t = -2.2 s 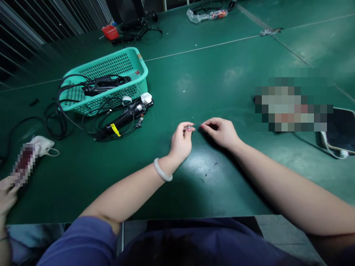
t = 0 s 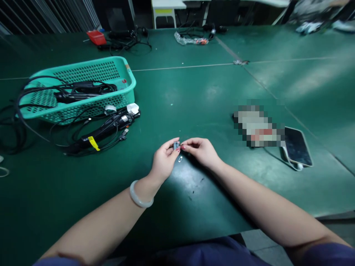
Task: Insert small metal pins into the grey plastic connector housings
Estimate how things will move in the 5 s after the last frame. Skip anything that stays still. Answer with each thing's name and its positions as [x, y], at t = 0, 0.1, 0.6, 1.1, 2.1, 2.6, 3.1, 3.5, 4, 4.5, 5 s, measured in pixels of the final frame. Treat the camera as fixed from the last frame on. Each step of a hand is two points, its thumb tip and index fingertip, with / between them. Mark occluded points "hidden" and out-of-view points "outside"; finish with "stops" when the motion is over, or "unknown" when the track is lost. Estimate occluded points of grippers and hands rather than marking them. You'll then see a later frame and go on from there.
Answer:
grey plastic connector housing: [176, 146] [177, 145] [178, 146] [178, 146] [177, 145] [178, 145] [171, 144] [175, 146] [178, 149] [180, 151] [182, 152]
left hand: [180, 148]/[178, 139] [179, 147]/[179, 139] [182, 148]/[180, 140] [182, 149]/[180, 138] [180, 148]/[180, 141] [181, 147]/[178, 142] [175, 145]/[171, 139] [179, 148]/[176, 141] [184, 152]/[176, 144] [186, 154]/[178, 148] [187, 153]/[183, 149]
right hand: [181, 147]/[181, 147] [181, 147]/[180, 146] [181, 145]/[180, 145] [181, 145]/[180, 146] [181, 145]/[180, 146] [185, 142]/[182, 143] [183, 146]/[181, 145] [183, 144]/[183, 147] [190, 142]/[188, 147] [189, 145]/[186, 150] [190, 147]/[185, 155]

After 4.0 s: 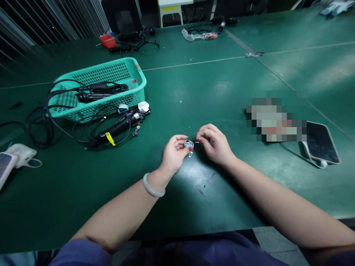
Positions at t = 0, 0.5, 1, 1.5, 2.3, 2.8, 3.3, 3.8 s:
left hand: [194, 147]/[186, 139] [197, 149]/[188, 143] [198, 146]/[194, 144] [188, 140]/[183, 139] [199, 152]/[190, 145] [191, 142]/[184, 139] [191, 142]/[182, 138] [196, 148]/[185, 143]
right hand: [200, 137]/[198, 141] [199, 140]/[197, 145] [200, 141]/[195, 149] [198, 141]/[197, 141] [194, 146]/[193, 149] [198, 143]/[197, 144] [193, 146]/[192, 149] [194, 143]/[195, 146]

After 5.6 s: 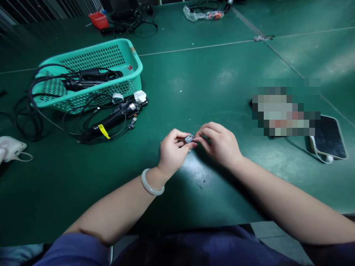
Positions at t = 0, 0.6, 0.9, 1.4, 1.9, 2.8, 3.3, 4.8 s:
grey plastic connector housing: [189, 138] [188, 138] [189, 138] [188, 138] [189, 137] [184, 134] [184, 133] [189, 138]
small rectangular metal pin: [190, 150] [190, 150] [190, 150] [190, 150] [190, 150] [190, 150] [191, 147] [192, 137]
left hand: [198, 144]/[188, 138] [199, 143]/[186, 136] [198, 141]/[185, 137] [198, 142]/[185, 138] [197, 142]/[187, 136] [190, 136]/[182, 132] [189, 135]/[181, 131] [195, 141]/[188, 134]
right hand: [196, 137]/[197, 139] [195, 138]/[194, 138] [198, 137]/[196, 139] [196, 139]/[194, 139] [196, 139]/[194, 138] [195, 142]/[192, 140] [190, 148]/[190, 144] [198, 135]/[195, 136]

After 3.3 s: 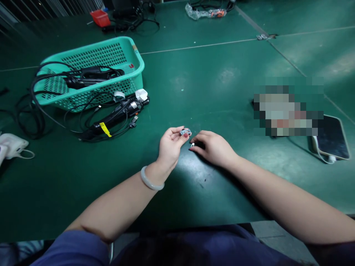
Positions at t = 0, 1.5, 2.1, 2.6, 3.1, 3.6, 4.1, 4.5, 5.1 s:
grey plastic connector housing: [185, 132] [190, 137] [163, 136] [138, 150] [138, 148] [190, 119] [181, 127] [184, 130] [186, 128]
small rectangular metal pin: [192, 146] [194, 135] hidden hidden hidden hidden hidden hidden hidden
left hand: [190, 134]/[183, 129] [197, 139]/[189, 133] [161, 134]/[159, 130] [143, 153]/[140, 147] [141, 148]/[142, 143] [192, 118]/[197, 115] [181, 125]/[182, 122] [184, 126]/[185, 122] [192, 131]/[188, 122]
right hand: [191, 147]/[191, 143] [200, 133]/[196, 135] [200, 127]/[196, 130] [199, 129]/[196, 132] [199, 130]/[196, 134] [203, 128]/[197, 126] [189, 135]/[186, 130] [193, 130]/[190, 133] [197, 123]/[197, 124]

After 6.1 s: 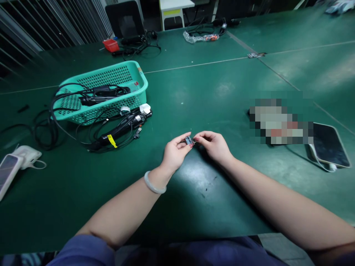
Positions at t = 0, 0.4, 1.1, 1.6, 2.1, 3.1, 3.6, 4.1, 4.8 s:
grey plastic connector housing: [188, 140] [190, 140] [190, 141] [190, 140] [190, 142] [180, 136] [183, 136] [184, 138] [190, 145]
left hand: [194, 145]/[191, 133] [196, 146]/[192, 133] [194, 146]/[192, 133] [194, 145]/[192, 133] [196, 147]/[192, 139] [180, 136]/[181, 130] [184, 137]/[181, 134] [187, 139]/[181, 136] [197, 149]/[190, 143]
right hand: [194, 138]/[194, 140] [194, 138]/[195, 141] [194, 140]/[194, 141] [193, 140]/[193, 140] [193, 140]/[194, 142] [198, 140]/[196, 144] [195, 145]/[194, 147] [193, 148]/[192, 149] [197, 142]/[195, 144]

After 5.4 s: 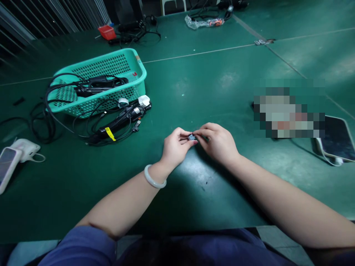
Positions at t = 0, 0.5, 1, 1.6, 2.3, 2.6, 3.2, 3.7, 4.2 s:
grey plastic connector housing: [191, 137] [181, 127] [189, 134] [179, 126] [187, 132] [187, 132] [184, 130] stops
left hand: [199, 142]/[190, 136] [178, 126]/[177, 127] [195, 136]/[189, 130] [178, 127]/[177, 125] [192, 135]/[185, 131] [193, 136]/[185, 131] [187, 130]/[182, 128] [187, 132]/[181, 129] [185, 132]/[181, 130]
right hand: [196, 135]/[192, 135] [190, 142]/[189, 140] [199, 132]/[196, 133] [189, 138]/[188, 135] [193, 132]/[193, 134] [195, 132]/[195, 134] [202, 132]/[199, 131] [199, 134]/[197, 137] [206, 144]/[198, 147]

